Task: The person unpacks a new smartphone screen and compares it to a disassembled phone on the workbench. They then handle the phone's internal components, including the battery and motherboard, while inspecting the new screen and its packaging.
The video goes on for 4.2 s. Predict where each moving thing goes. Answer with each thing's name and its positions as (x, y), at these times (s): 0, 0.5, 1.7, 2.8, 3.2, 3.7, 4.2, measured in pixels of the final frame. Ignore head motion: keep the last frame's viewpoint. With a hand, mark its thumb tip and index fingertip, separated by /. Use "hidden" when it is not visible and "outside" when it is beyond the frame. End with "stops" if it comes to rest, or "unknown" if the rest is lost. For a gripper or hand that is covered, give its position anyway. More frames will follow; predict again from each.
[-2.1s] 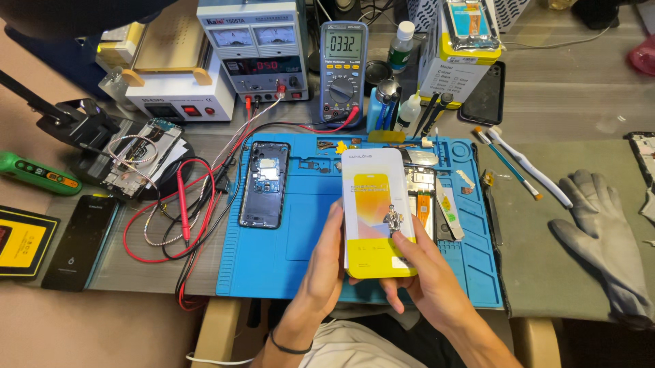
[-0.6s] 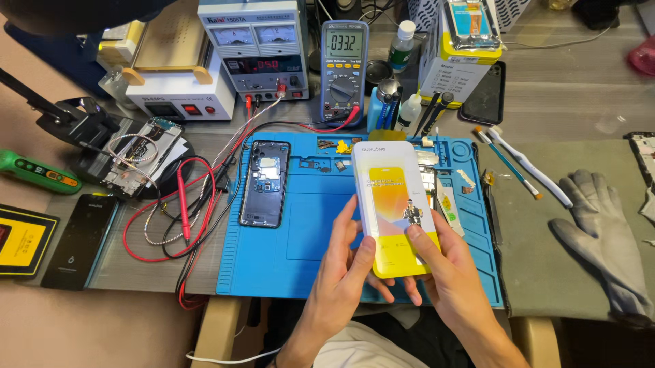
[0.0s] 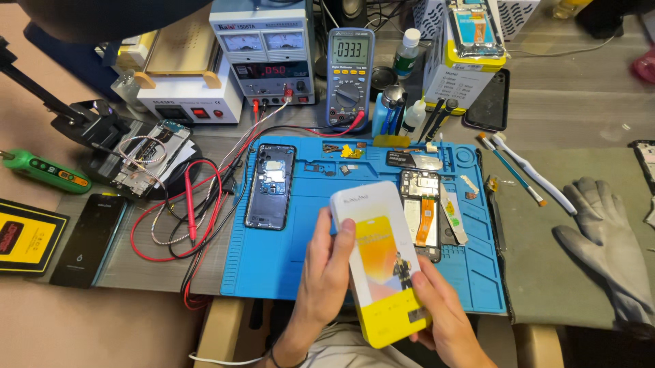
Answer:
flat white and yellow screen box: (381, 264) (425, 297) (421, 305) (415, 315) (417, 335) (399, 319) (417, 324)
left hand: (355, 230)/(360, 226) (414, 281)/(397, 242) (384, 285)/(385, 266) (385, 273)/(404, 249) (392, 311)/(411, 287) (401, 279)/(408, 278) (412, 270)/(409, 285)
right hand: (411, 280)/(397, 266) (457, 311)/(437, 283) (453, 317)/(420, 292) (443, 335)/(430, 329) (562, 236)/(569, 196) (432, 342)/(422, 326) (458, 292)/(452, 314)

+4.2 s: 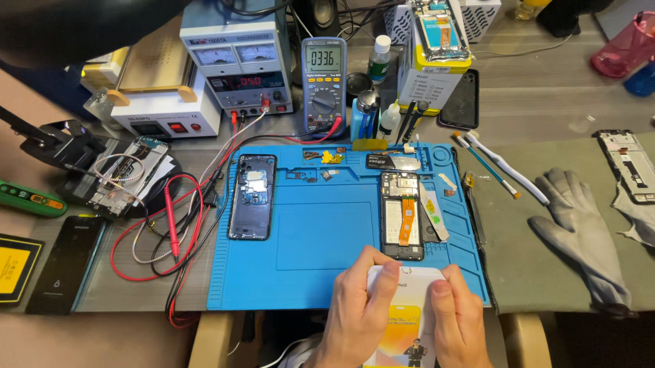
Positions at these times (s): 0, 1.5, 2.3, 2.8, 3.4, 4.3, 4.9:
flat white and yellow screen box: (402, 323) (539, 84) (504, 86) stops
new phone screen with black frame: (439, 31) (439, 31) (439, 31) (437, 15) outside (434, 201) (350, 250)
clear plastic sleeve: (439, 33) (439, 33) (439, 33) (437, 17) outside (434, 203) (350, 253)
left hand: (394, 270)/(392, 285) (345, 236)/(347, 226) (361, 242)/(355, 231) (361, 243)/(356, 233) (361, 244)/(355, 234) (342, 238)/(352, 241) (335, 237)/(338, 204)
right hand: (441, 289)/(438, 310) (569, 91)/(548, 120) (523, 76)/(539, 83) (421, 41)/(459, 26) (449, 38)/outside (445, 230)/(439, 208) (367, 275)/(362, 265)

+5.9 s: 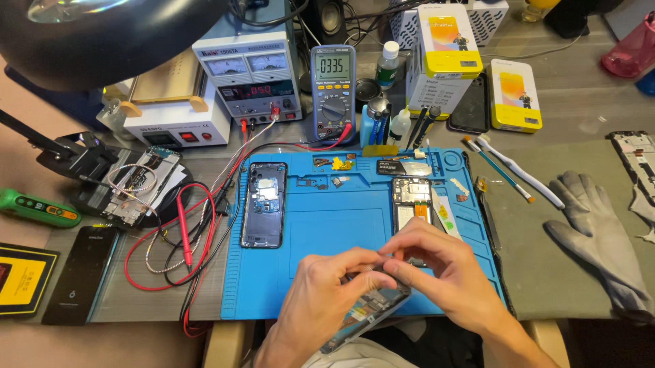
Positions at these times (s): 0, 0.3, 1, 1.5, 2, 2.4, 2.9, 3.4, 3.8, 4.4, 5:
new phone screen with black frame: (366, 307) (376, 300) (375, 307) (348, 289) (333, 272) (359, 278) (376, 279) (377, 295) (378, 300) (386, 297) (341, 241)
clear plastic sleeve: (366, 309) (376, 302) (374, 310) (348, 292) (329, 277) (357, 283) (376, 286) (376, 302) (379, 306) (388, 306) (377, 285)
left hand: (391, 286)/(387, 279) (387, 279)/(389, 269) (379, 279)/(381, 290) (346, 247)/(351, 254) (316, 228)/(326, 232) (342, 241)/(344, 240) (342, 248)/(357, 238) (350, 258)/(347, 266) (339, 263)/(346, 266) (350, 270)/(355, 272) (288, 205)/(295, 205)
right hand: (388, 271)/(382, 263) (396, 264)/(395, 265) (392, 286)/(391, 285) (413, 319)/(407, 322) (488, 298)/(486, 300) (534, 203)/(560, 173) (389, 286)/(383, 286) (384, 296)/(392, 306) (390, 288)/(368, 277) (393, 275)/(374, 276) (398, 303)/(391, 267)

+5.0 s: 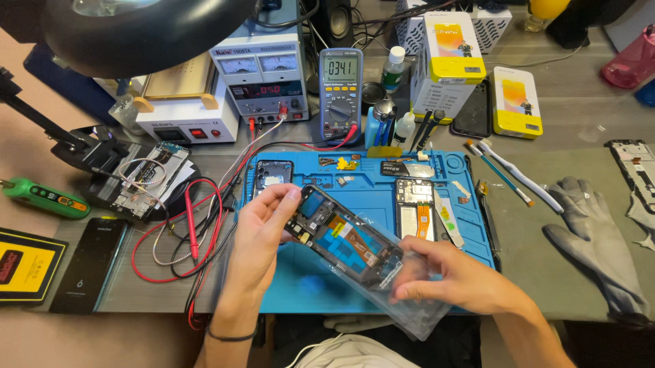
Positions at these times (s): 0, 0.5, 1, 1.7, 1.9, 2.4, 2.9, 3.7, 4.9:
new phone screen with black frame: (346, 238) (352, 221) (329, 213) (377, 251) (387, 250) (388, 256) (389, 257) (393, 265) (399, 268)
clear plastic sleeve: (384, 278) (369, 289) (541, 199) stops
left hand: (297, 200)/(303, 200) (322, 208)/(325, 188) (300, 201)/(313, 195) (346, 231)/(362, 218) (367, 256)/(355, 205) (365, 251)/(350, 226) (355, 246)/(349, 230) (355, 254)/(352, 253) (375, 279)/(363, 257)
right hand: (402, 299)/(395, 264) (367, 291)/(353, 253) (548, 199)/(544, 188) (410, 269)/(397, 241) (407, 271)/(402, 250) (396, 300)/(405, 265) (392, 305)/(403, 270) (401, 299)/(409, 275) (425, 286)/(410, 255)

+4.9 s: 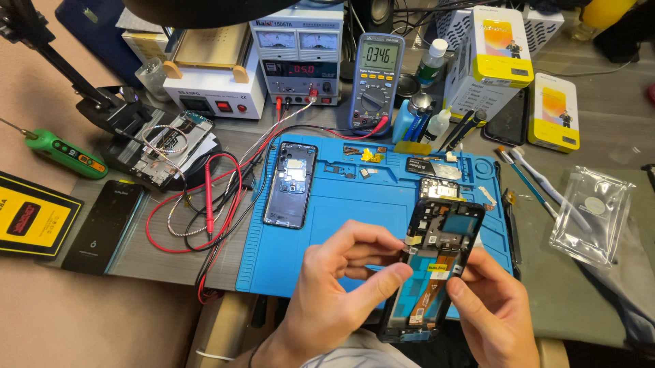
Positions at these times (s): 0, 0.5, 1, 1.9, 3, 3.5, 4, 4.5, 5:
new phone screen with black frame: (431, 270) (433, 282) (436, 288) (441, 295) (446, 295) (447, 295) (446, 299) (460, 309) (459, 303)
left hand: (410, 279)/(398, 254) (437, 327)/(416, 277) (453, 347)/(432, 291) (407, 291)/(408, 282) (449, 342)/(445, 303) (469, 340)/(465, 311) (464, 340)/(458, 313) (454, 341)/(453, 320) (449, 338)/(447, 320)
right hand: (454, 291)/(439, 258) (435, 293)/(410, 270) (419, 317)/(406, 322) (459, 307)/(452, 282) (436, 314)/(404, 283) unknown

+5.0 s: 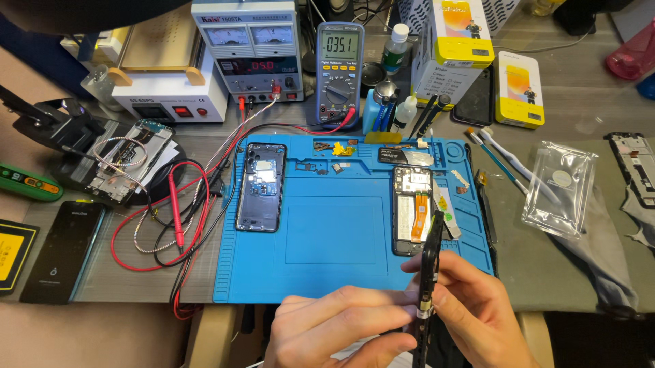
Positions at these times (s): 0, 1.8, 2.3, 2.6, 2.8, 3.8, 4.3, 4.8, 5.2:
new phone screen with black frame: (428, 296) (402, 303) (400, 305) (403, 302) (413, 294) (433, 287) (425, 293) (431, 291) (440, 299)
left hand: (415, 336)/(412, 318) (434, 335)/(423, 322) (432, 335)/(419, 323) (435, 338)/(421, 323) (433, 348)/(418, 316) (411, 334)/(408, 310) (425, 356)/(422, 308) (387, 304)/(393, 294) (388, 292)/(389, 291)

